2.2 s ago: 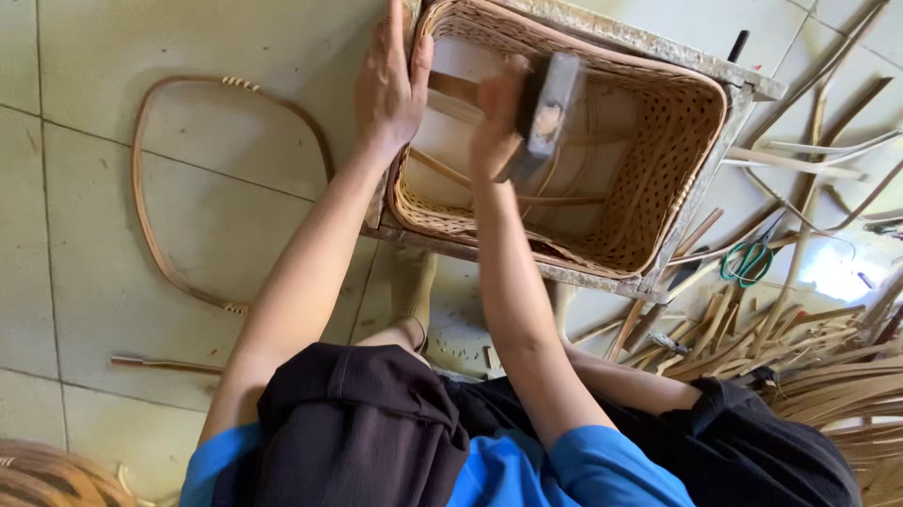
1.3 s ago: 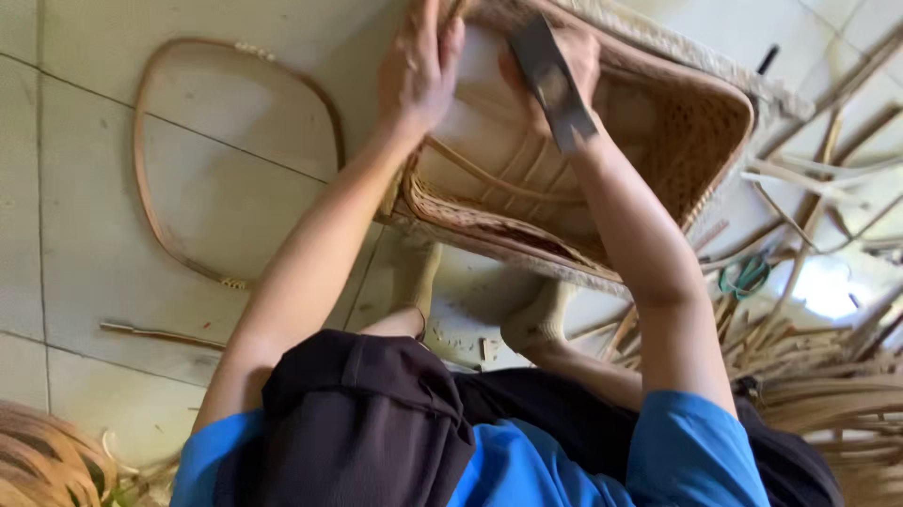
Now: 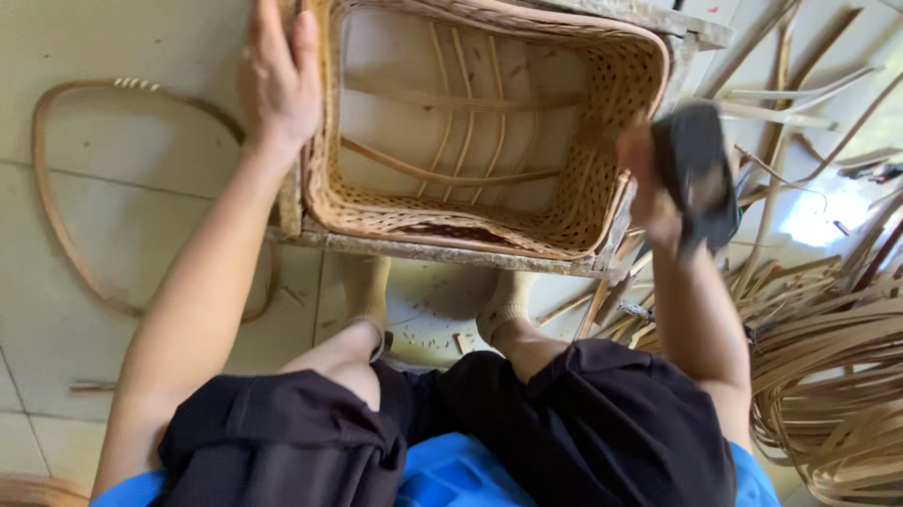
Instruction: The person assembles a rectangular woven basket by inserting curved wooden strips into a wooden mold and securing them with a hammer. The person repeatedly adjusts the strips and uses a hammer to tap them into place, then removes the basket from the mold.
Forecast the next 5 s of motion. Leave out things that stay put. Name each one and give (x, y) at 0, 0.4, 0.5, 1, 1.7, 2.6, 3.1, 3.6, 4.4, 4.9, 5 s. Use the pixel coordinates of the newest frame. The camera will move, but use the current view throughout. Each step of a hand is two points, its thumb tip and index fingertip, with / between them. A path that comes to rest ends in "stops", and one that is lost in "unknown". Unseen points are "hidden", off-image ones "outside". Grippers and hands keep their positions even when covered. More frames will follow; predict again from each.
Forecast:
hammer with wooden handle: (689, 177) (843, 255) (818, 220) (683, 196) hidden (692, 263) stops
wooden mold with basket braced by curved strips: (480, 120) (473, 131) (468, 134) (462, 137) (494, 116) (499, 93) (485, 97) (484, 96) (295, 44) (302, 30) (301, 22)
bunch of pale loose bamboo strips: (779, 110) (779, 110) (779, 110) (779, 110) (779, 110) (779, 110) (779, 110) (779, 110) (779, 110) (741, 111) (753, 109)
rectangular bamboo rim hoop: hidden hidden hidden (829, 71) (829, 71) (829, 71) (829, 71) (829, 71) (829, 71) (829, 71) (876, 32)
left hand: (299, 28)/outside (236, 18)/outside (266, 49)/(274, 28) (297, 105)/(296, 58) (246, 120)/(242, 83) (323, 211)/(282, 168) (376, 265)/(369, 239) (314, 288)/(296, 260) (184, 97)/(81, 30) (470, 165)/(505, 110) (467, 157)/(510, 113)
right hand: (650, 187)/(668, 193) (704, 212)/(718, 222) (710, 204)/(725, 213) (655, 191)/(673, 176) (679, 158)/(679, 136) (648, 175)/(653, 159) (616, 224)/(606, 210) (620, 221)/(608, 208) (482, 233)/(479, 208) (681, 98)/(709, 68) (687, 100)/(708, 73)

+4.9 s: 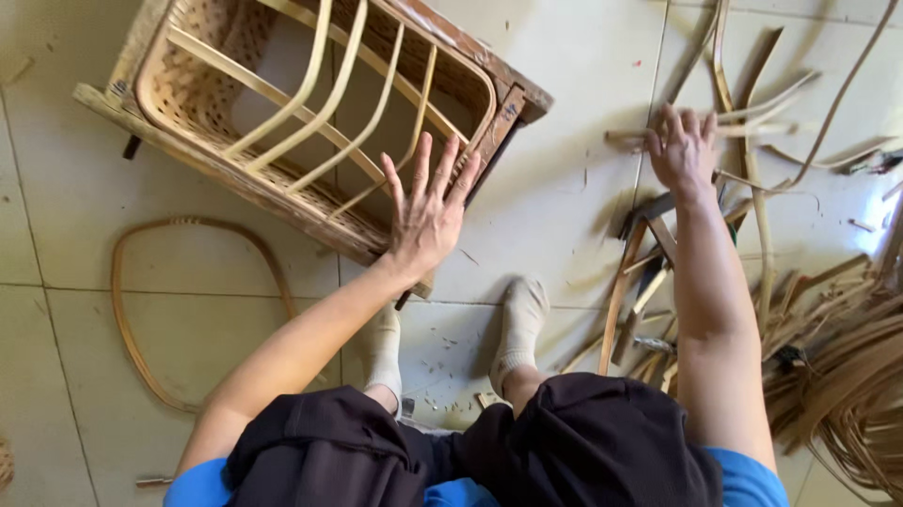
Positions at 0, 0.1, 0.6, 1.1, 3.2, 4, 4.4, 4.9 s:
wooden mold with basket braced by curved strips: (317, 113) (315, 107) (241, 36) outside stops
bunch of pale loose bamboo strips: (698, 131) (710, 129) (742, 210) (780, 254) (852, 204) stops
rectangular bamboo rim hoop: (783, 70) (796, 51) (843, 155) (889, 192) outside stops
left hand: (457, 199)/(476, 147) (453, 193)/(480, 148) (354, 116)/(373, 80) (455, 157)/(459, 145) (547, 496)/(542, 487) (619, 423)/(590, 458) unknown
right hand: (648, 130)/(668, 103) (655, 131)/(670, 108) (683, 199)/(704, 190) (705, 220)/(716, 217) outside (572, 6)/(574, 3) (567, 3)/outside outside

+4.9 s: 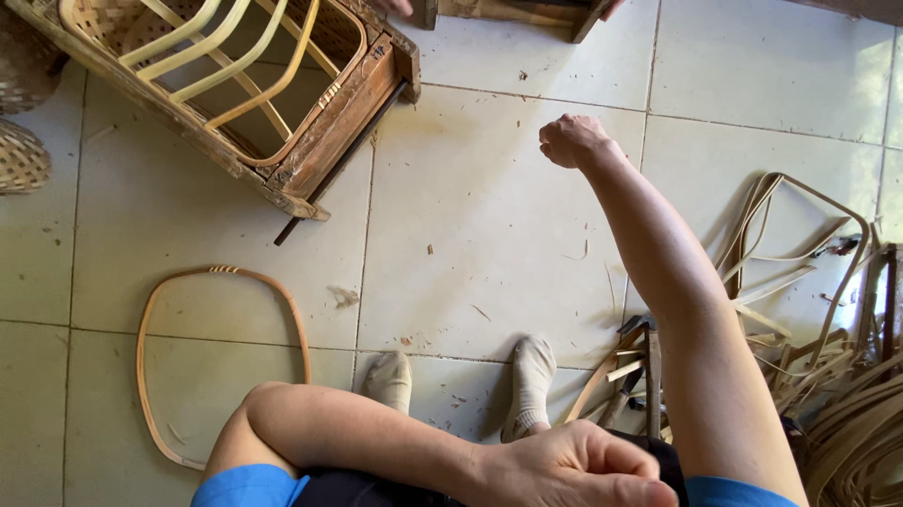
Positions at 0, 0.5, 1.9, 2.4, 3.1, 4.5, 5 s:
wooden mold with unbraced woven basket: (508, 10) (508, 10) (508, 10) (508, 10) (656, 149) (577, 282) (533, 298)
left hand: (645, 481)/outside (656, 455)/outside (651, 456)/outside (649, 451)/outside (602, 392)/(589, 440) (429, 278)/(405, 250) (376, 359)/(364, 338)
right hand: (546, 146)/(547, 143) (543, 147)/(545, 146) (527, 115)/(527, 98) (513, 98)/(521, 59) (571, 169)/(588, 130) (602, 349)/(601, 325) (538, 434)/(534, 440)

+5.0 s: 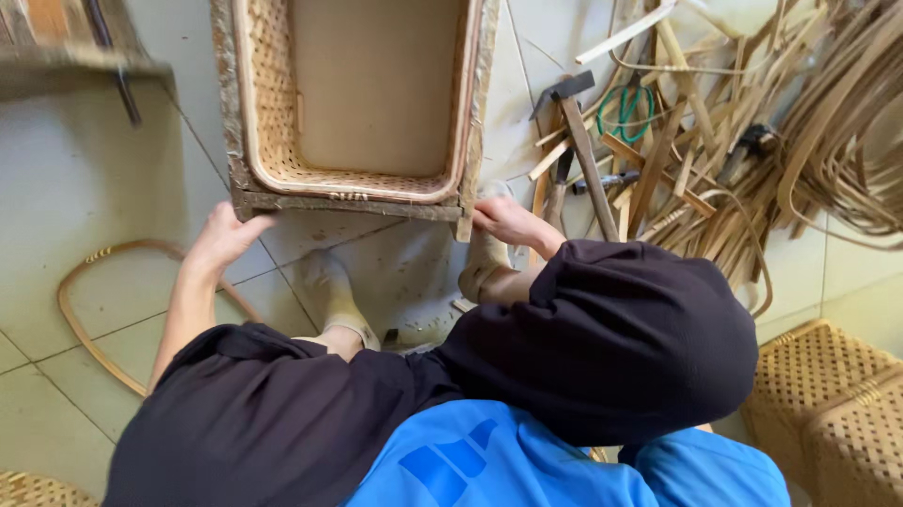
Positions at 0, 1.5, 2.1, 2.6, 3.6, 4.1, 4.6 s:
wooden mold with unbraced woven basket: (360, 70) (348, 87) (345, 96) (338, 99) (359, 82) (359, 61) (357, 55)
left hand: (273, 222)/(260, 211) (302, 264)/(293, 264) (300, 266)/(291, 262) (296, 273)/(280, 262) outside outside outside
right hand: (473, 215)/(476, 224) (500, 209)/(494, 205) (511, 197)/(498, 189) (513, 200)/(496, 196) outside outside outside

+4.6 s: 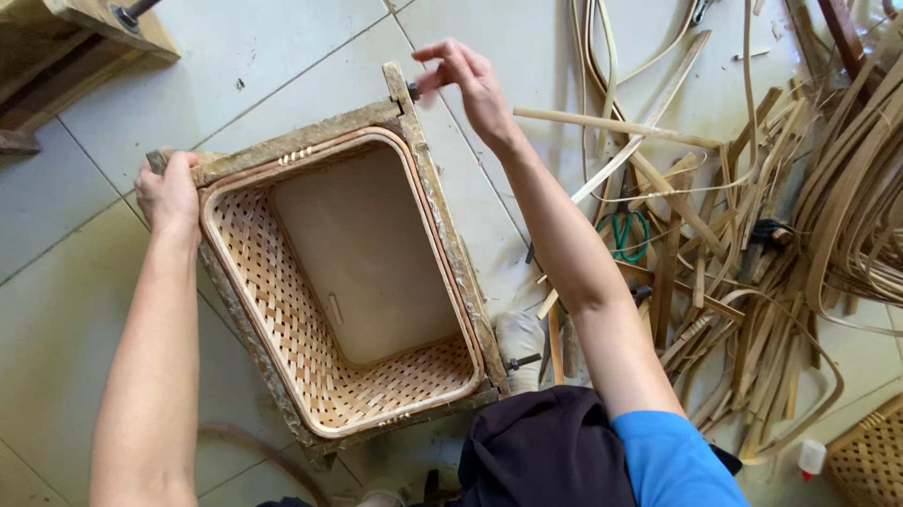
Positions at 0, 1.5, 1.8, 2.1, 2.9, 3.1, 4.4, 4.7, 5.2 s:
hammer with wooden handle: (567, 277) (567, 277) (567, 277) (567, 277) (567, 277) (573, 268) (330, 102) (273, 127) (318, 184)
wooden mold with unbraced woven basket: (341, 279) (342, 276) (342, 272) (342, 273) (330, 259) (343, 260) (345, 269) (347, 264) (333, 286)
left hand: (188, 157)/(181, 157) (188, 152)/(179, 148) (189, 153)/(183, 153) (189, 152)/(183, 147) (181, 147)/(184, 142) (187, 141)/(183, 147) (153, 155)/(160, 153) (191, 245)/(212, 217) (213, 254)/(227, 230)
right hand: (435, 56)/(416, 54) (439, 50)/(424, 45) (431, 50)/(420, 45) (426, 31)/(412, 31) (539, 220)/(546, 201) (566, 273)/(582, 254) (374, 90)/(327, 63) (243, 84)/(255, 81) (354, 149)/(334, 89)

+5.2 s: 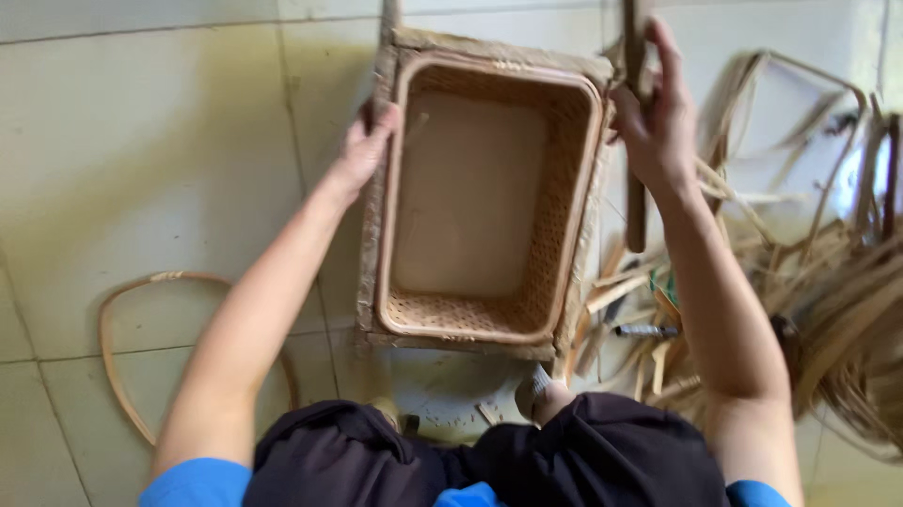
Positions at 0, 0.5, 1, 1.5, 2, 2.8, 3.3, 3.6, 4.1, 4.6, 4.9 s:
hammer with wooden handle: (636, 99) (699, 203) (659, 239) stops
wooden mold with unbraced woven basket: (487, 197) (460, 161) (493, 168) (505, 175) (489, 174) (500, 177) (506, 183) (512, 169) (491, 192) (483, 194) (483, 193)
knife with dark blade and wooden handle: (616, 316) (616, 316) (616, 316) (585, 206) (411, 153) (390, 358) (388, 336) (390, 339) (418, 413) (460, 392) (459, 381)
left hand: (388, 108)/(389, 94) (365, 154)/(371, 149) (380, 283)/(371, 251) (411, 302)/(375, 241) (402, 295)/(368, 237) (406, 295)/(374, 237) (407, 298)/(378, 240) (412, 293)/(384, 244) (410, 306)/(369, 241) (401, 289)/(372, 236) (401, 288)/(374, 236)
right hand: (617, 88)/(647, 29) (671, 229)/(689, 200) (606, 321)/(627, 293) (621, 247)/(605, 192) (409, 143)/(419, 91) (390, 359)/(405, 306) (381, 345)/(394, 293) (387, 346)/(400, 295) (414, 420)/(409, 361) (462, 397)/(439, 352) (456, 391)/(441, 345)

